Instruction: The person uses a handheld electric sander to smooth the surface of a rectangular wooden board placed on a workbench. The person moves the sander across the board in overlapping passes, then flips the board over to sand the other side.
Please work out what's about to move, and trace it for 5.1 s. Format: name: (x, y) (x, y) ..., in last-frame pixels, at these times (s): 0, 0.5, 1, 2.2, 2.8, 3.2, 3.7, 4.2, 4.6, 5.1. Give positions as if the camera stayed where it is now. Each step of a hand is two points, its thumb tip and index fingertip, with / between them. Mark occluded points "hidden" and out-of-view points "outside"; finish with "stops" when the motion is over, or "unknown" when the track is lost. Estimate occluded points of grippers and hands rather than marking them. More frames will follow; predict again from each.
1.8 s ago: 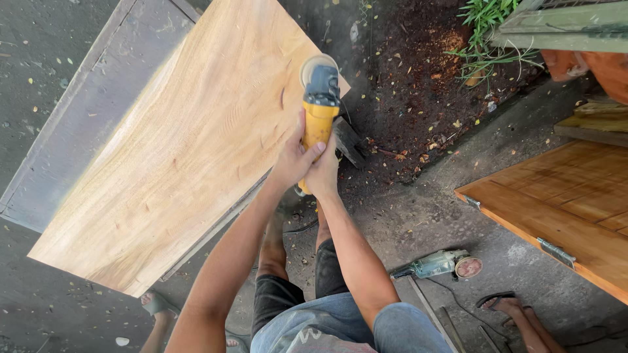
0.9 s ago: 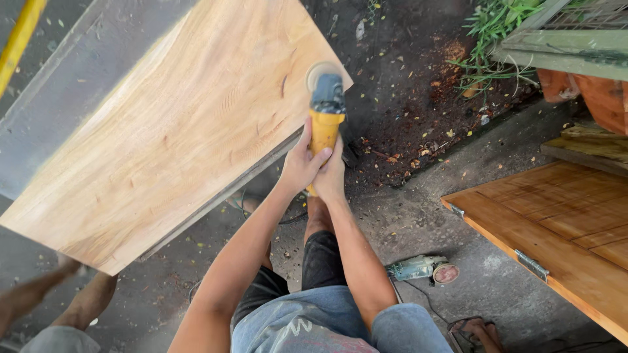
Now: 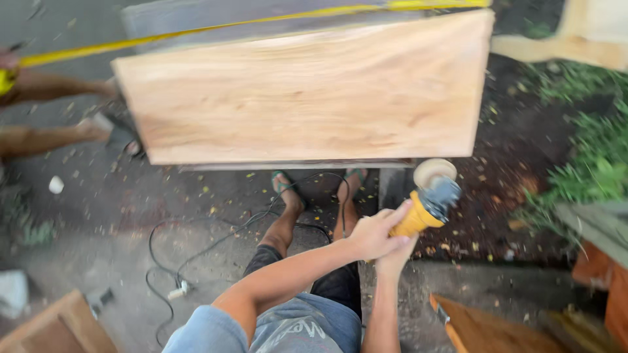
yellow and black electric disc sander: (422, 212) (393, 215) (429, 231) (432, 217) (439, 213) (449, 205) (423, 189) (298, 169) (245, 174) (219, 171)
left hand: (406, 241)/(407, 197) (380, 247)/(378, 203) (359, 279)/(383, 253) (363, 263)/(372, 244) (371, 249)/(371, 217) (380, 238)/(384, 216) (375, 240)/(379, 224) (293, 201)/(296, 179) (241, 195)/(233, 172) (213, 192)/(205, 175)
right hand: (385, 219)/(402, 209) (364, 231)/(382, 218) (397, 238)/(409, 227) (406, 214)/(403, 201) (410, 219)/(405, 203) (411, 225)/(413, 204) (391, 208)/(391, 195) (282, 199)/(292, 182) (245, 198)/(252, 177) (225, 193)/(233, 176)

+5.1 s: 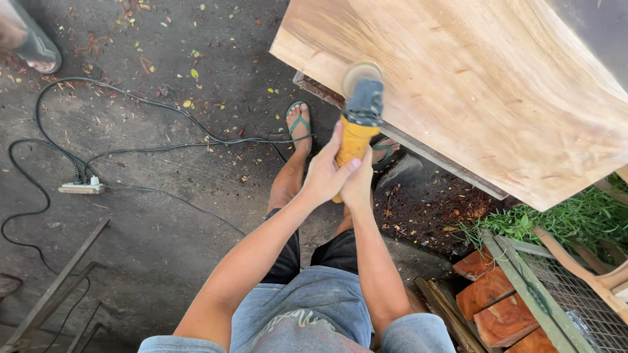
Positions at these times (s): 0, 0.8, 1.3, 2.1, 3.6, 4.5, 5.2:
yellow and black electric disc sander: (358, 130) (287, 97) (309, 107) (383, 128) (411, 172) (468, 203) (503, 218)
left hand: (357, 162)/(335, 122) (292, 131)/(270, 98) (313, 138)/(291, 102) (387, 157)/(368, 119) (413, 198)/(399, 162) (464, 227)/(460, 192) (498, 240)/(492, 207)
right hand: (340, 156)/(358, 139) (280, 132)/(301, 109) (289, 139)/(318, 118) (357, 157)/(383, 137) (388, 191)/(409, 178) (446, 218)/(467, 210) (488, 235)/(507, 225)

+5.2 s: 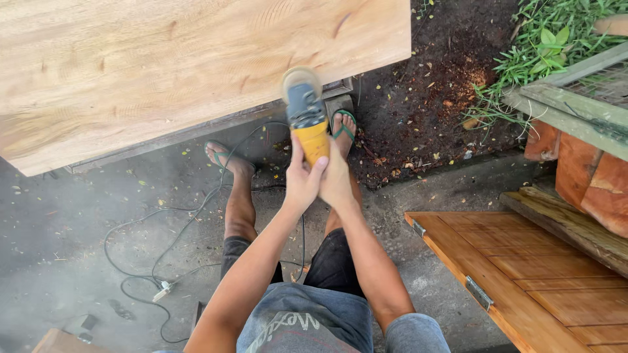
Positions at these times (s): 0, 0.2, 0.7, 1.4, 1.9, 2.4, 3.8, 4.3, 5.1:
yellow and black electric disc sander: (310, 132) (358, 120) (368, 119) (402, 103) (348, 129) (228, 158) (264, 137) (352, 108) (370, 102)
left hand: (324, 159)/(293, 131) (362, 152)/(335, 118) (377, 143)/(346, 115) (402, 135)/(376, 104) (354, 156)/(326, 124) (246, 179)/(218, 162) (286, 156)/(256, 136) (357, 136)/(326, 105) (385, 127)/(352, 100)
right hand: (307, 164)/(329, 132) (341, 151)/(365, 124) (357, 146)/(379, 120) (383, 134)/(401, 113) (338, 157)/(353, 137) (234, 189)/(239, 158) (274, 167)/(280, 136) (338, 138)/(357, 112) (363, 138)/(384, 108)

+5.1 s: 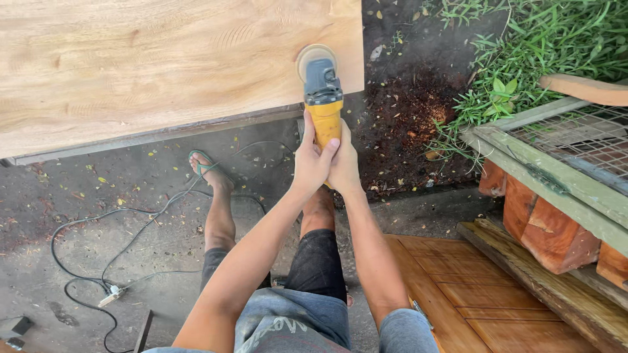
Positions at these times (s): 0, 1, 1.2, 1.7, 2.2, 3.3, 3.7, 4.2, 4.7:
yellow and black electric disc sander: (325, 111) (140, 136) (94, 151) (25, 156) (28, 157) (91, 145) (107, 147) (184, 132) (204, 125)
left hand: (337, 139)/(305, 107) (150, 164)/(128, 142) (101, 176)/(87, 161) (41, 169)/(25, 162) (43, 173)/(35, 161) (113, 166)/(97, 148) (128, 167)/(111, 148) (196, 156)/(172, 131) (224, 151)/(196, 129)
right hand: (317, 148)/(341, 118) (159, 167)/(161, 137) (119, 177)/(116, 150) (49, 181)/(40, 153) (47, 185)/(44, 152) (96, 179)/(100, 147) (109, 179)/(113, 148) (178, 162)/(189, 134) (201, 160)/(214, 129)

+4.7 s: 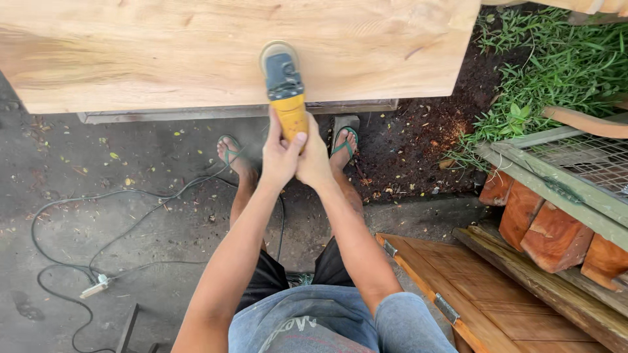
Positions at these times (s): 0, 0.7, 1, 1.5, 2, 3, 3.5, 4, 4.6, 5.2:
yellow and black electric disc sander: (289, 105) (432, 103) (405, 94) (460, 92) (442, 70) (461, 69) (463, 57) (424, 93) (377, 96) (415, 80)
left hand: (301, 136)/(270, 110) (437, 129)/(410, 97) (416, 120)/(384, 91) (462, 121)/(435, 89) (445, 102)/(417, 69) (469, 98)/(442, 59) (466, 90)/(438, 53) (427, 121)/(402, 85) (388, 123)/(356, 98) (425, 108)/(392, 80)
right hand: (283, 141)/(302, 110) (410, 132)/(434, 111) (394, 126)/(412, 101) (444, 121)/(467, 101) (428, 103)/(453, 79) (442, 102)/(467, 79) (443, 94)/(468, 71) (407, 121)/(427, 100) (371, 128)/(391, 101) (404, 111)/(422, 89)

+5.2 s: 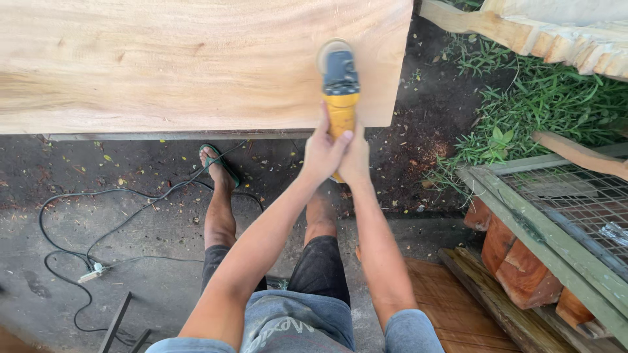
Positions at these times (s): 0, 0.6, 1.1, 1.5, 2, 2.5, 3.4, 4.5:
yellow and black electric disc sander: (341, 103) (355, 119) (165, 96) (181, 94) (167, 97) (173, 84) (54, 99) (1, 114)
left hand: (348, 133)/(318, 102) (349, 147)/(330, 107) (179, 125)/(156, 101) (191, 124)/(169, 99) (182, 121)/(159, 102) (182, 114)/(160, 88) (60, 124)/(54, 107) outside
right hand: (330, 134)/(352, 111) (327, 144)/(349, 124) (160, 124)/(168, 102) (176, 131)/(194, 102) (181, 132)/(190, 99) (177, 119)/(185, 92) (64, 131)/(73, 102) (30, 145)/(28, 113)

